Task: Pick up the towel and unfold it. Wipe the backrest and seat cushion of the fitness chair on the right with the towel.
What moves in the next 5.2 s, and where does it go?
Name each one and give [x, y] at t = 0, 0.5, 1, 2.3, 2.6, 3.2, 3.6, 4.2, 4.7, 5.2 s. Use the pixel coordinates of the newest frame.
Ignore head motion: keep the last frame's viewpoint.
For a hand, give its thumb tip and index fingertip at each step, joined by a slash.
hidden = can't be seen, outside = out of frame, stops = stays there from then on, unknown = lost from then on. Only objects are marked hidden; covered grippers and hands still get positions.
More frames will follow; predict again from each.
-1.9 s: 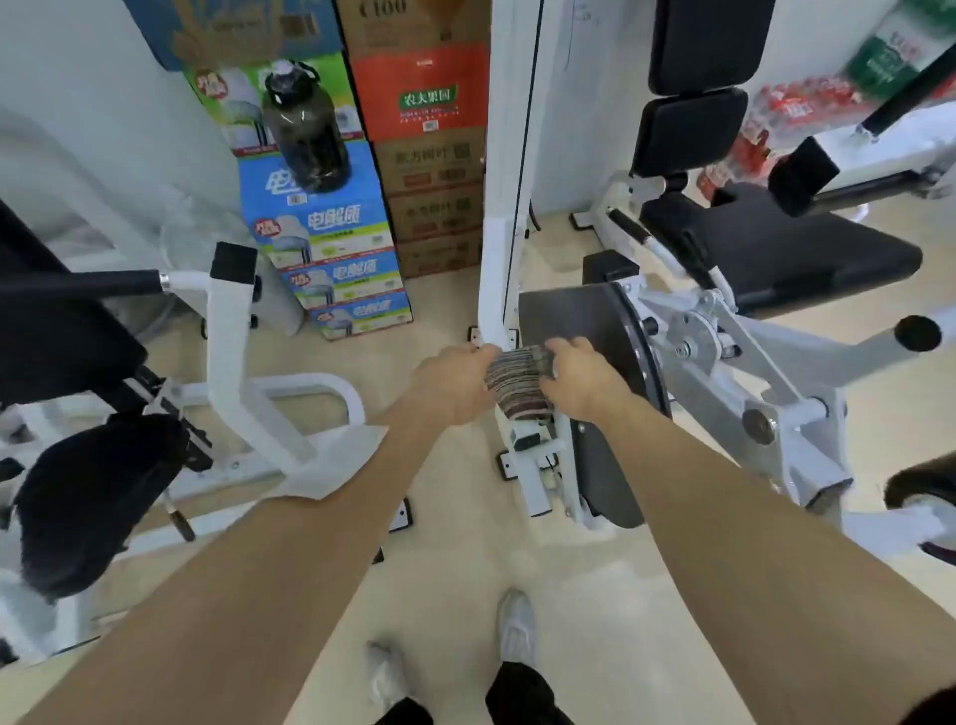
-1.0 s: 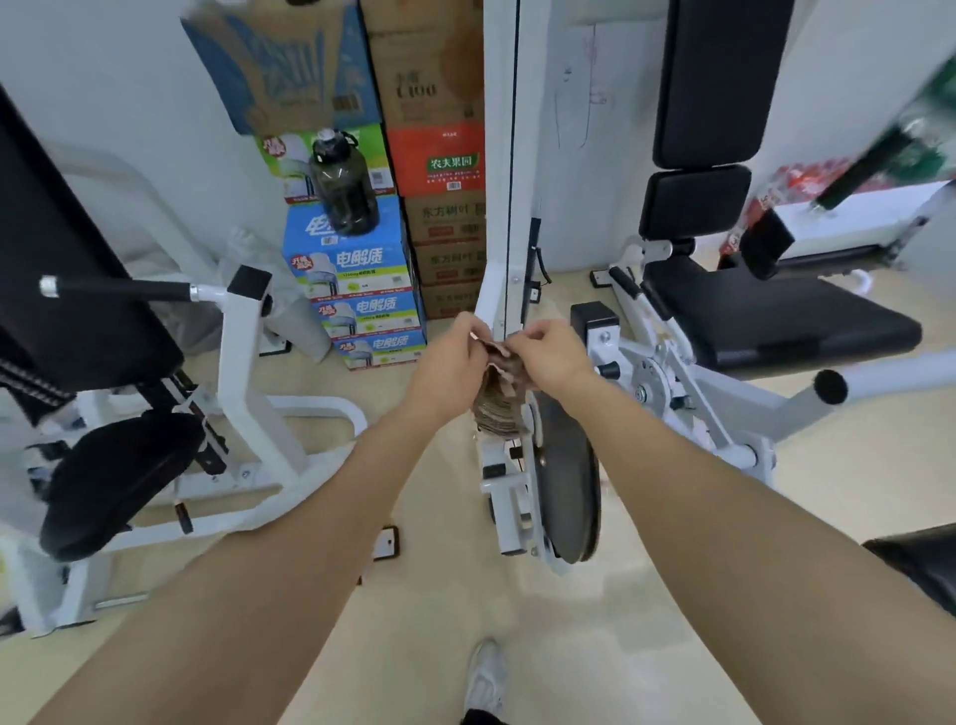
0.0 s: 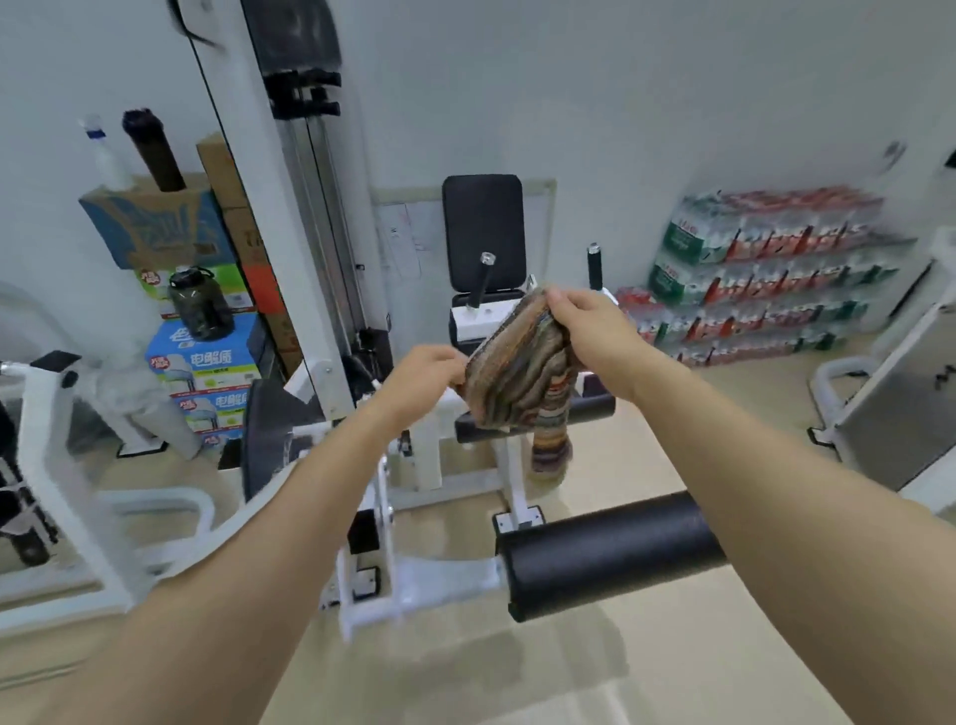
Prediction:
striped brown towel: [523, 377] [723, 324] [727, 246] hidden [463, 201] [476, 191] [488, 186] [485, 177] [498, 193] [502, 226]
left hand: [453, 380]/[465, 389] [696, 331]/[692, 335] [732, 222]/[718, 230] unknown
right hand: [549, 287]/[530, 320] [729, 261]/[726, 262] [721, 215]/[716, 223] [538, 182]/[535, 179] [513, 174]/[507, 174] [512, 173]/[500, 177] [510, 175]/[502, 177] [516, 161]/[509, 167] [512, 173]/[506, 172] [509, 189]/[497, 182]

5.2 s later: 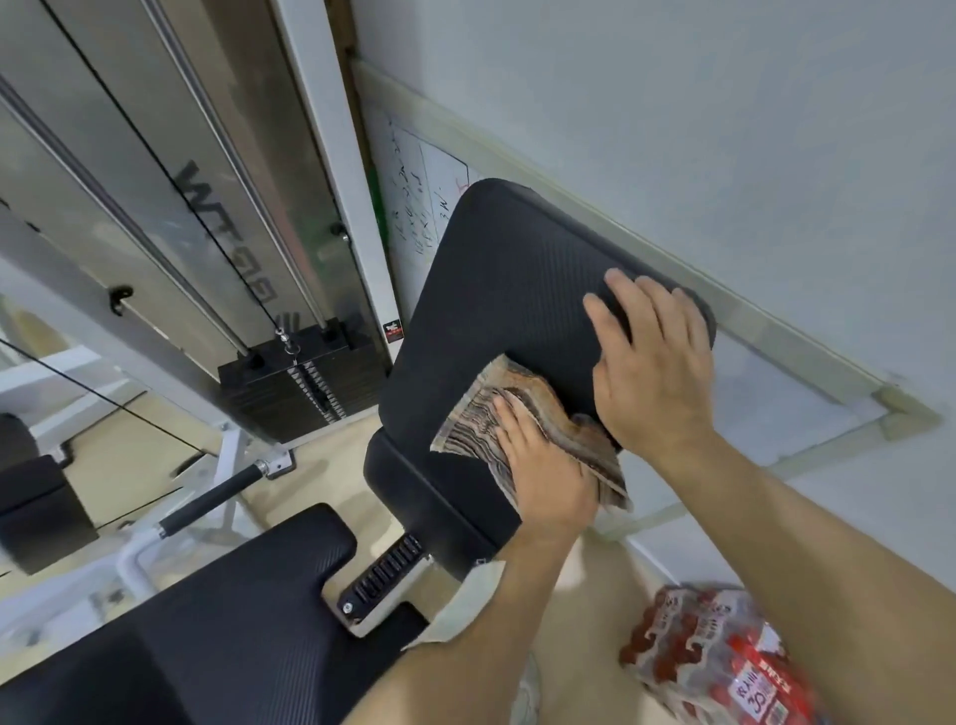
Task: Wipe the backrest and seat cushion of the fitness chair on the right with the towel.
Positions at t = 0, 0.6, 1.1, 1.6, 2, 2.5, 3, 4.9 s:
striped brown towel: [515, 419] [482, 488] [442, 470] [430, 430] [511, 500] [612, 396] [598, 384] [395, 454]
left hand: [582, 443]/[501, 397] [493, 511]/[440, 476] [457, 469]/[428, 470] [449, 420]/[415, 408] [559, 549]/[538, 510] [591, 442]/[615, 398] [599, 433]/[610, 392] [371, 437]/[372, 432]
right hand: [618, 348]/[605, 294] [542, 392]/[523, 355] [508, 398]/[494, 369] [560, 482]/[543, 454] [599, 526]/[560, 544] [629, 421]/[581, 429] [637, 429]/[659, 405] [385, 520]/[413, 466]

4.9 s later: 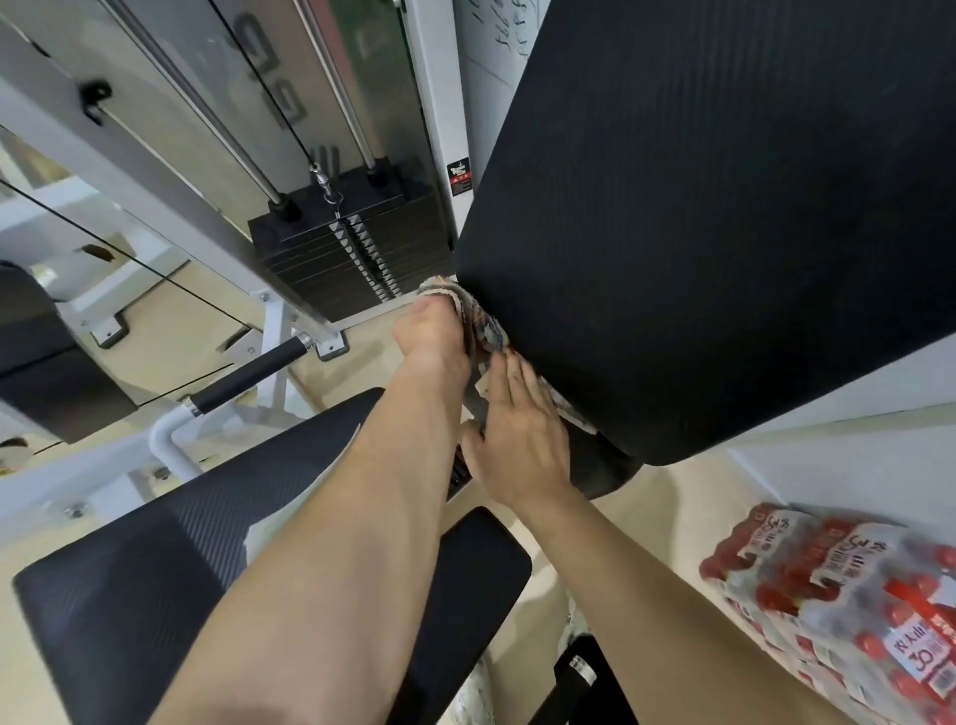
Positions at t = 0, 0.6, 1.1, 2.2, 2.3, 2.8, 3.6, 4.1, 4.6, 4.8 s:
striped brown towel: [478, 326] [420, 249] [487, 135] outside outside outside [471, 229] [462, 389] [454, 282] [452, 395]
left hand: [442, 301]/[442, 296] [425, 244]/[431, 246] [488, 131]/[510, 162] outside outside outside [466, 256]/[460, 217] [427, 302]/[449, 312] [450, 301]/[468, 298] [427, 322]/[449, 326]
right hand: [467, 414]/[506, 343] [414, 319]/[406, 255] [580, 194]/[552, 183] outside unknown

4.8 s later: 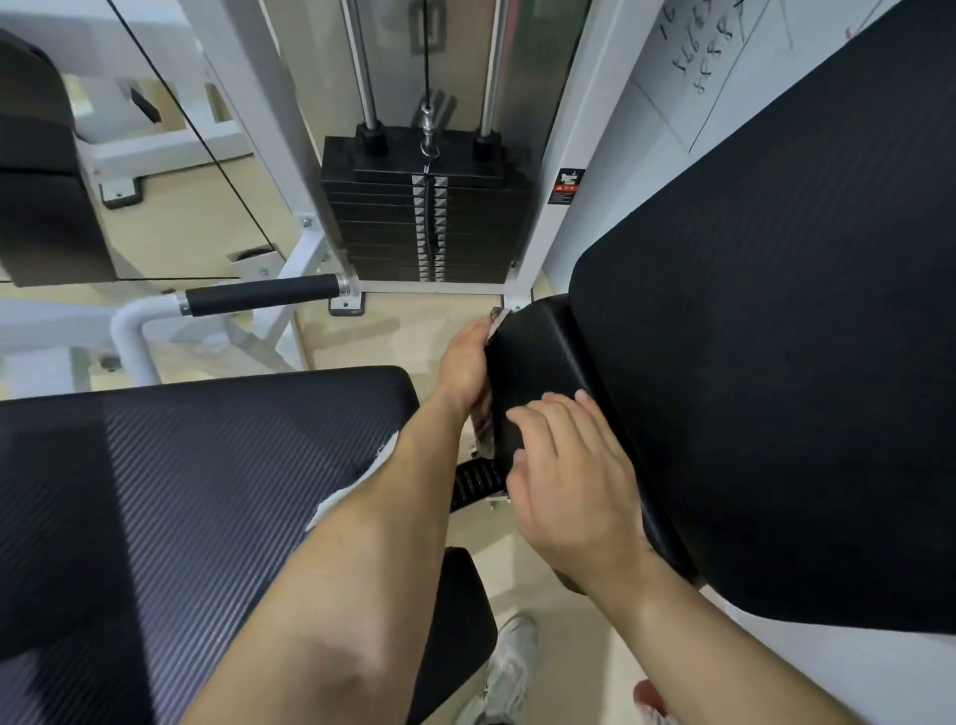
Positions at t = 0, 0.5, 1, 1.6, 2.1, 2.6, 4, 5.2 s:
striped brown towel: [487, 411] [507, 471] [593, 618] [674, 630] [573, 552] [496, 356] [513, 373] [595, 449]
left hand: [494, 319]/[516, 333] [526, 481]/[529, 457] [571, 571]/[595, 593] [637, 588]/[636, 625] [546, 522]/[570, 538] [519, 383]/[504, 348] [536, 395]/[518, 359] [629, 503]/[635, 470]
right hand: [534, 453]/[522, 415] [571, 590]/[558, 575] [628, 614]/[601, 612] [702, 616]/[699, 585] [588, 630]/[599, 567] [559, 573]/[536, 550] [675, 625]/[650, 615] [719, 637]/[683, 623]

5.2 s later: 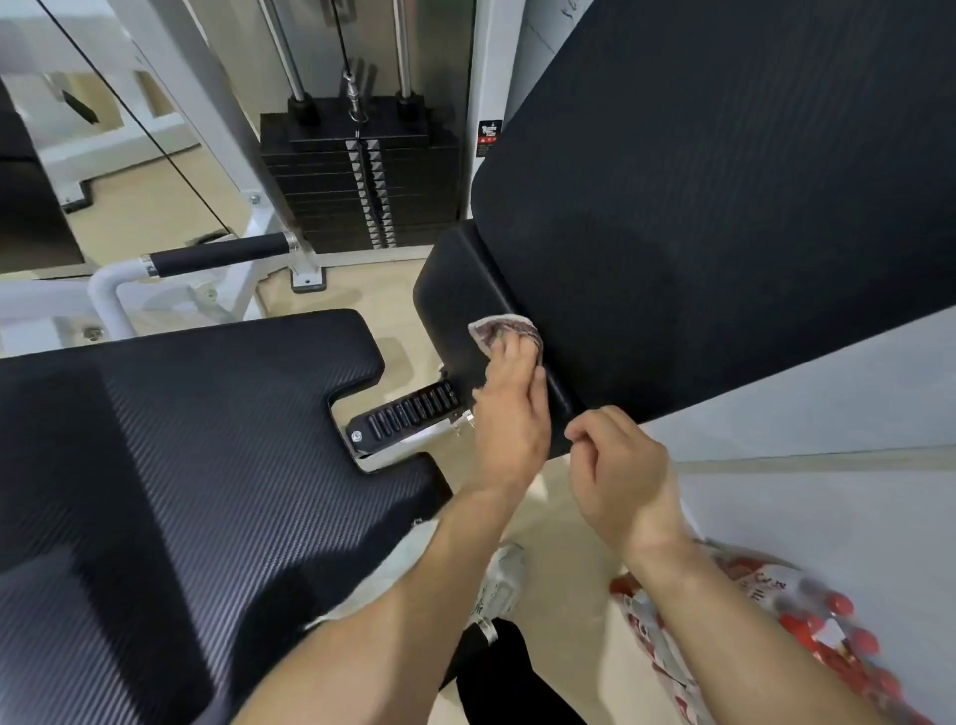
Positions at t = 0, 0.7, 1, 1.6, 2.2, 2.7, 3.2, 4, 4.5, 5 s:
striped brown towel: [505, 332] [584, 421] [570, 431] [544, 461] [489, 428] [419, 274] [470, 169] outside outside outside
left hand: [534, 368]/[539, 346] [582, 459]/[588, 429] [573, 442]/[562, 431] [528, 472]/[540, 459] [477, 421]/[472, 417] [409, 270]/[416, 277] [470, 161]/[484, 164] outside outside unknown
right hand: [590, 435]/[572, 439] [606, 447]/[595, 439] [589, 447]/[603, 440] [557, 487]/[551, 463] [480, 473]/[473, 444] [479, 430]/[464, 417] [494, 352]/[470, 333] outside unknown

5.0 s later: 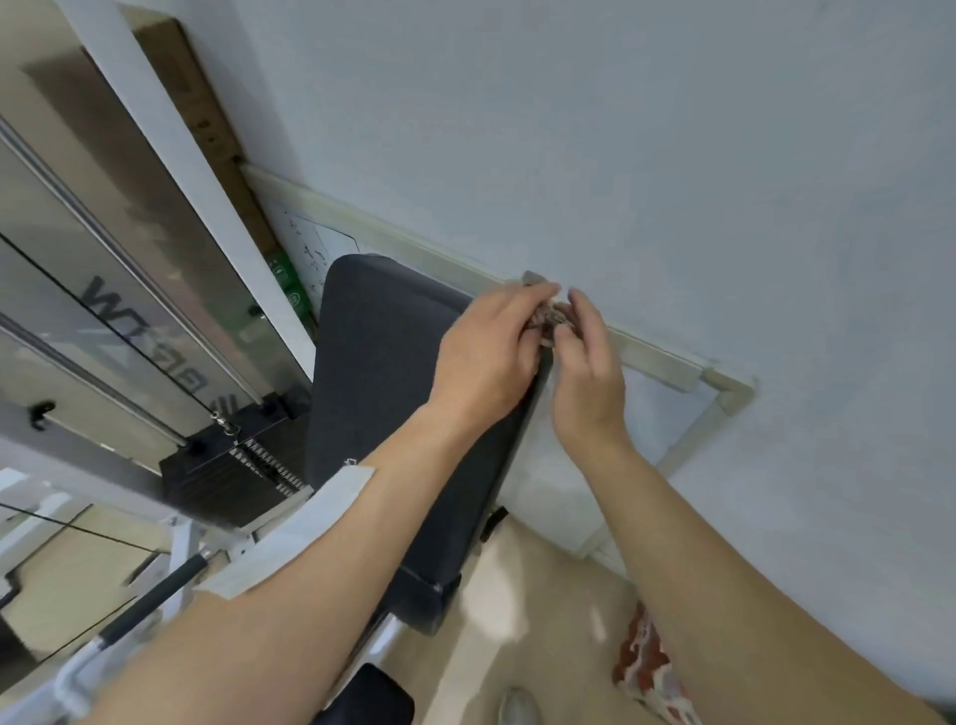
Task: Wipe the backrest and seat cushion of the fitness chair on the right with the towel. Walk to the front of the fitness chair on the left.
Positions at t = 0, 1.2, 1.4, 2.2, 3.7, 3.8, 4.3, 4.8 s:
striped brown towel: [550, 315] [372, 437] [373, 385] [386, 597] [454, 710] outside outside hidden
left hand: [527, 328]/[550, 285] [374, 442]/[353, 428] [371, 400]/[348, 379] [392, 604]/[377, 595] outside/[462, 686] outside/[480, 720] outside unknown
right hand: [562, 328]/[555, 292] [439, 456]/[422, 423] [401, 467]/[391, 434] [417, 615]/[413, 625] outside/[460, 667] outside/[462, 690] outside unknown

